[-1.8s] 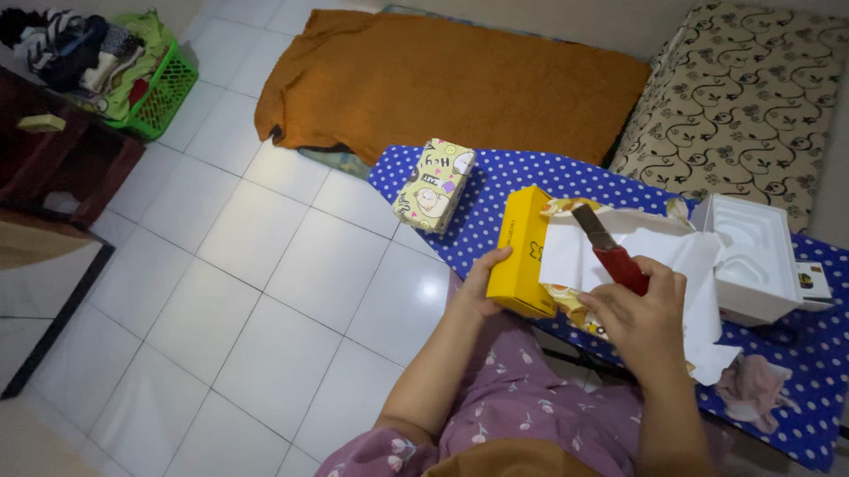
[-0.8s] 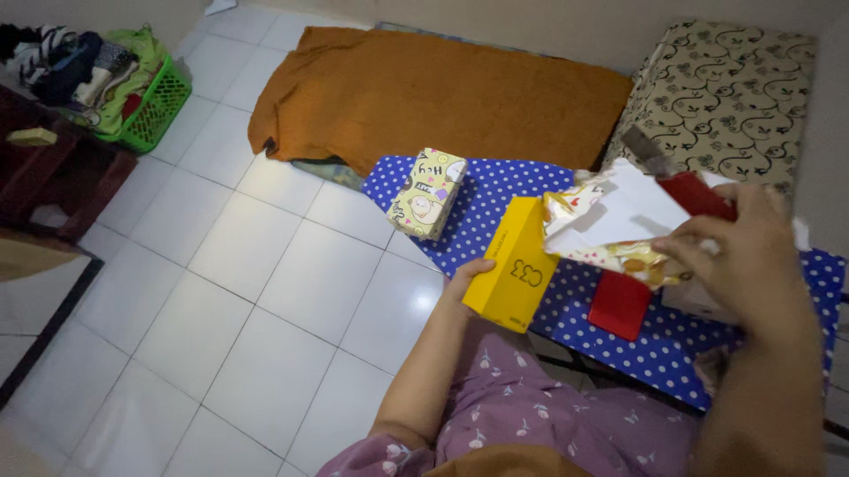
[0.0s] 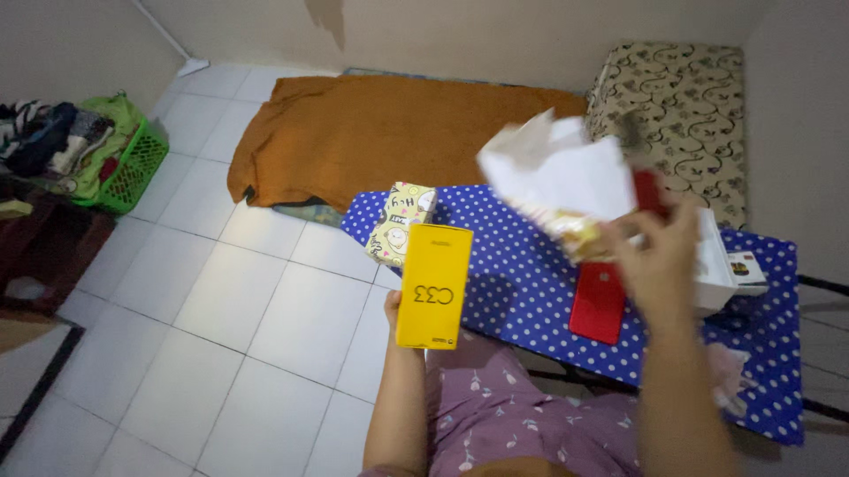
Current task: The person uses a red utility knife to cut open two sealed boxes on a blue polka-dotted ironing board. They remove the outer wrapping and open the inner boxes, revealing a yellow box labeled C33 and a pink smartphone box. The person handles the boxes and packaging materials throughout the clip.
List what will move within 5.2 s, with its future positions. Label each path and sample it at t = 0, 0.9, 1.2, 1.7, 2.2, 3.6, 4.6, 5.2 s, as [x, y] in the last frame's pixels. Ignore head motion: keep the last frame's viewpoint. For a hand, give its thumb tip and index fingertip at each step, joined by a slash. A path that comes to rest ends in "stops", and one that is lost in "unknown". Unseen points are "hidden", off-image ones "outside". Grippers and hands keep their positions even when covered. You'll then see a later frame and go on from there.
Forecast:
yellow C33 box: [434, 286] [549, 269] [691, 276] [837, 321] [783, 330] stops
torn white and gold wrapping paper: [557, 183] [471, 234] [471, 234] [471, 234] [469, 252] [619, 304] hidden hidden
red utility knife: [646, 186] [541, 256] [521, 269] stops
left hand: [398, 291]/[426, 254] [507, 268]/[531, 259] [554, 274]/[555, 255] [461, 275]/[462, 267] [444, 284]/[408, 264] [591, 351]/[609, 333] [496, 257]/[495, 245] [412, 253]/[364, 229]
right hand: [601, 227]/[624, 234] [571, 274]/[584, 246] [705, 293]/[741, 271] outside [728, 299]/[747, 292] [609, 315]/[611, 305] [771, 396]/[781, 392] [510, 310]/[504, 283]

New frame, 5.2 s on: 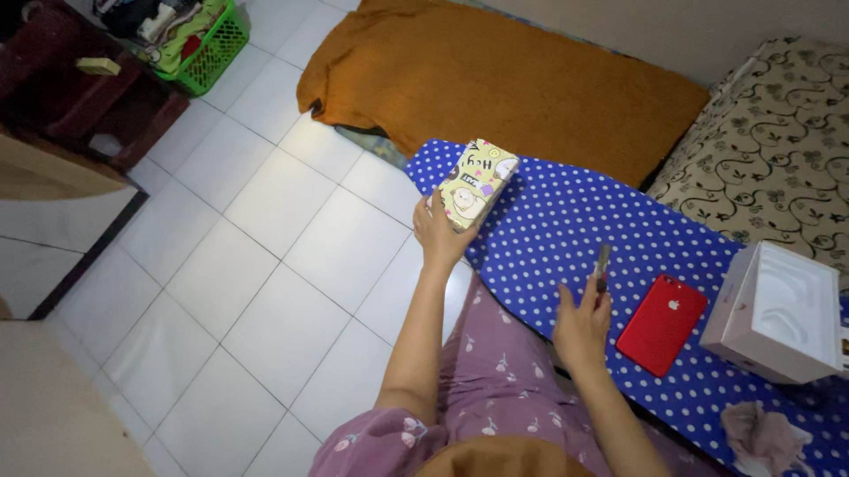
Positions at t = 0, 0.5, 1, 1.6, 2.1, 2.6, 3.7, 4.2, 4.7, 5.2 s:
red utility knife: [601, 276] [646, 292] [655, 332] [631, 330] [613, 338] [595, 314] [563, 291] [567, 293] [583, 295] [576, 296]
flat package in yellow cartoon wrapping: [475, 183] [575, 251] [585, 268] [568, 264] [549, 253] [567, 272] [565, 253] [567, 253] [570, 255] [572, 259]
left hand: [476, 227]/[434, 190] [571, 300]/[534, 250] [593, 311]/[590, 250] [550, 271]/[567, 255] [543, 281]/[518, 236] [543, 319]/[543, 242] [549, 298]/[526, 241] stops
right hand: [562, 312]/[564, 284] [631, 320]/[664, 296] [658, 341]/[664, 305] [658, 333]/[661, 297] [629, 333]/[641, 304] [609, 339]/[613, 315] [577, 328]/[581, 303] [576, 325]/[582, 302] [587, 329]/[595, 305] [576, 324]/[581, 300]

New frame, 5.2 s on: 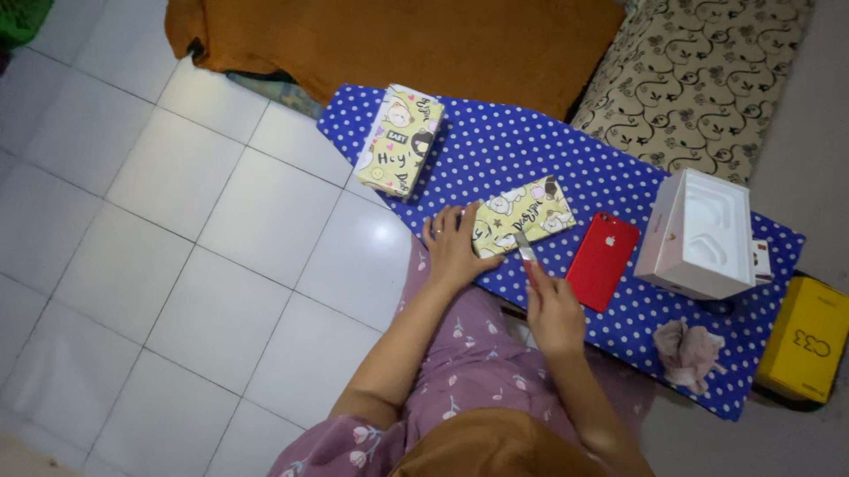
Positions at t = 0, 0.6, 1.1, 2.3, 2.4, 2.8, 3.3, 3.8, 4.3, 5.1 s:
red utility knife: [531, 268] [553, 261] [565, 254] [591, 273] [593, 274] [582, 270] [553, 300] [556, 295] [561, 296] [573, 279]
left hand: [502, 262]/[477, 202] [502, 266]/[478, 205] [501, 265]/[476, 205] [526, 214]/[516, 207] [525, 210]/[514, 206] [518, 200]/[514, 200] [517, 195]/[510, 192] [515, 197]/[511, 194] [511, 257]/[530, 241] [514, 253]/[512, 228]
right hand: [529, 284]/[532, 259] [548, 273]/[554, 249] [557, 273]/[567, 247] [586, 295]/[603, 271] [587, 294]/[604, 271] [578, 296]/[593, 271] [546, 304]/[552, 278] [559, 297]/[556, 282] [563, 299]/[563, 280] [581, 292]/[578, 268]

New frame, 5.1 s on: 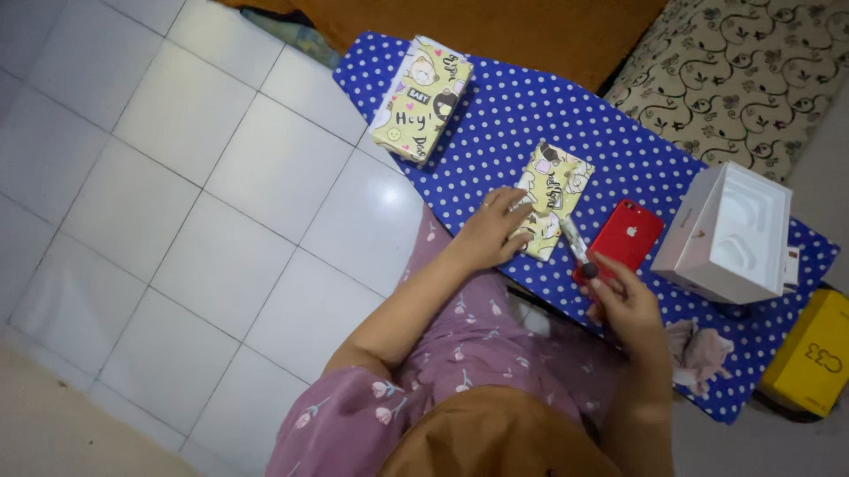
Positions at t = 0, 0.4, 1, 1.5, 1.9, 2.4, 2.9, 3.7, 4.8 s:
red utility knife: [588, 269] [581, 275] [581, 266] [579, 267] [581, 269] [601, 273] [577, 281] [597, 270] [562, 287]
flat package in yellow cartoon wrapping: [548, 200] [550, 201] [555, 197] [558, 196] [560, 197] [561, 196] [561, 197] [572, 208] [568, 216]
left hand: [530, 236]/[532, 209] [528, 238]/[535, 214] [532, 228]/[545, 213] [539, 223]/[542, 213] [540, 222]/[540, 219] [535, 226]/[540, 217] [540, 223]/[540, 218] [537, 229]/[545, 228] [534, 238]/[542, 229]
right hand: [595, 283]/[594, 258] [587, 289]/[589, 262] [584, 270]/[583, 247] [580, 270]/[579, 249] [582, 274]/[580, 253] [604, 285]/[607, 259] [580, 287]/[580, 266] [592, 285]/[607, 256] [563, 297]/[568, 269]

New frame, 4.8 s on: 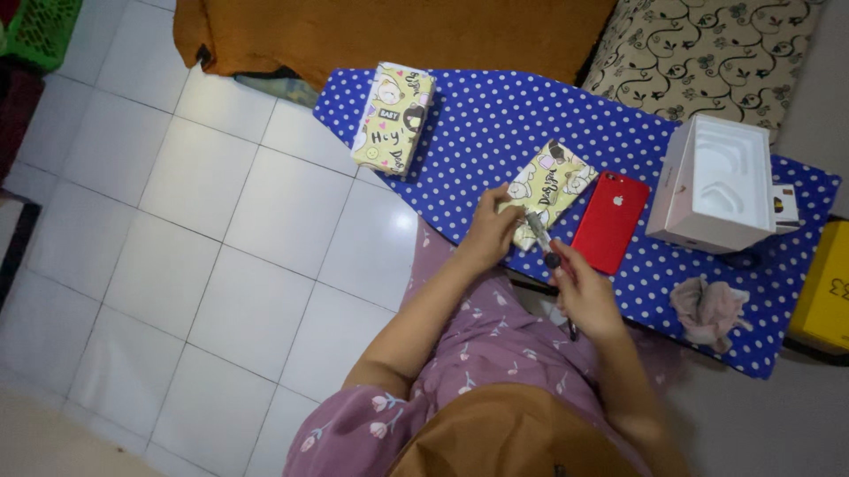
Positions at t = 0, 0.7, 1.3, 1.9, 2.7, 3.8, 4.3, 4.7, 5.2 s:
red utility knife: [553, 264] [557, 263] [569, 264] [562, 263] [562, 262] [556, 261] [553, 254] [558, 257] [602, 249]
left hand: [517, 222]/[523, 212] [518, 225]/[524, 213] [516, 227]/[526, 220] [522, 231]/[530, 216] [513, 223]/[516, 219] [490, 204]/[486, 204] [511, 226]/[487, 190] [473, 185]/[471, 178] [548, 219]/[530, 158]
right hand: [556, 273]/[556, 245] [563, 275]/[561, 243] [574, 272]/[565, 244] [566, 273]/[561, 244] [563, 270]/[561, 242] [562, 271]/[559, 242] [561, 270]/[559, 240] [564, 270]/[562, 240] [601, 268]/[604, 236]

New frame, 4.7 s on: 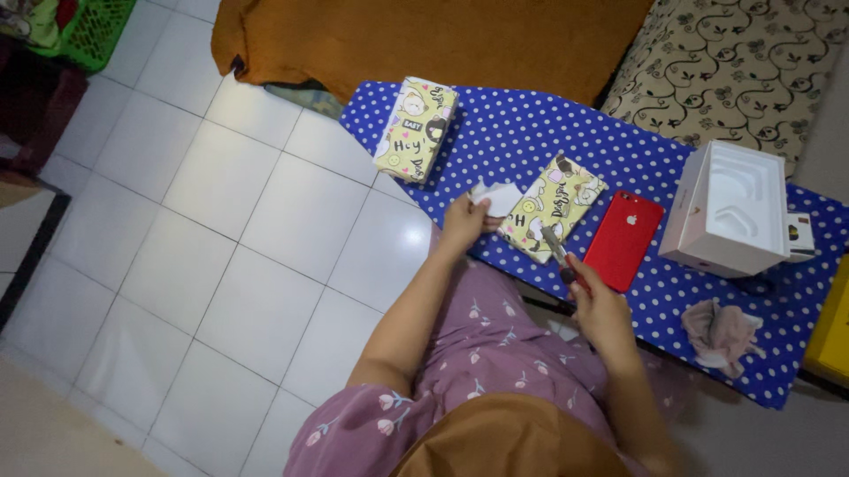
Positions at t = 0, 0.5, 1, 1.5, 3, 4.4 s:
red utility knife: [566, 272] [611, 266] [588, 251] [586, 235] [605, 231] [639, 225]
flat package in yellow cartoon wrapping: [552, 207] [556, 200] [551, 224] [531, 243] [543, 247] [600, 214]
left hand: [487, 199]/[486, 192] [559, 233]/[545, 173] [547, 205]/[539, 192] [515, 191]/[518, 182] [510, 170]/[527, 174] [592, 260]/[579, 199]
right hand: [572, 285]/[572, 256] [609, 285]/[613, 253] [592, 276]/[597, 241] [541, 255]/[599, 220] [581, 256]/[585, 232] [592, 230]/[616, 207]

